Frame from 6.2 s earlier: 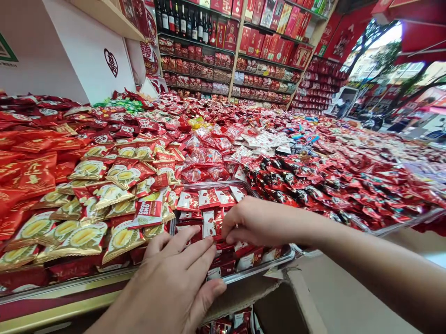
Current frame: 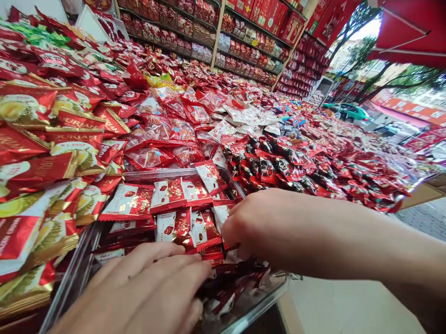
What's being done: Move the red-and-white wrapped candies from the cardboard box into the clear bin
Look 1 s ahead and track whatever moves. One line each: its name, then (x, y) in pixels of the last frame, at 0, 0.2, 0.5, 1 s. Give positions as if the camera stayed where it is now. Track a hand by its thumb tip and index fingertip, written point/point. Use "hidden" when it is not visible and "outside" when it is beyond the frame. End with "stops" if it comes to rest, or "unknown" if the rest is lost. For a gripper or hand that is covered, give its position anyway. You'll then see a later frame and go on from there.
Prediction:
red-and-white wrapped candy: (224, 221) (227, 228) (230, 236) (203, 265)
right hand: (247, 242)/(249, 263) (251, 246)/(253, 257) (256, 259)/(248, 260) (238, 291)/(220, 283)

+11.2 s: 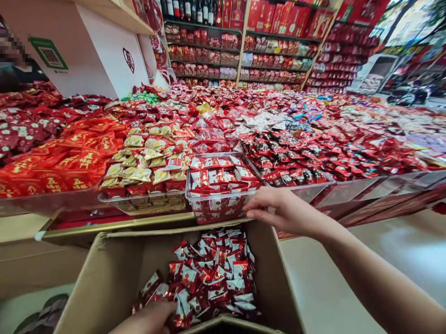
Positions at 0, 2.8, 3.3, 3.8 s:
right hand: (251, 213)/(246, 213) (205, 179)/(203, 182) (236, 266)/(231, 267) (214, 237)/(217, 247)

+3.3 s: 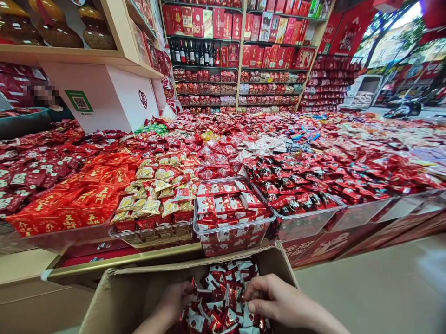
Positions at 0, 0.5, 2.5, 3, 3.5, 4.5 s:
left hand: (190, 301)/(193, 303) (214, 289)/(218, 299) unknown
right hand: (253, 313)/(247, 312) (227, 276)/(230, 287) (235, 292)/(233, 289) (248, 323)/(243, 312) (249, 311)/(247, 307) (224, 291)/(227, 309)

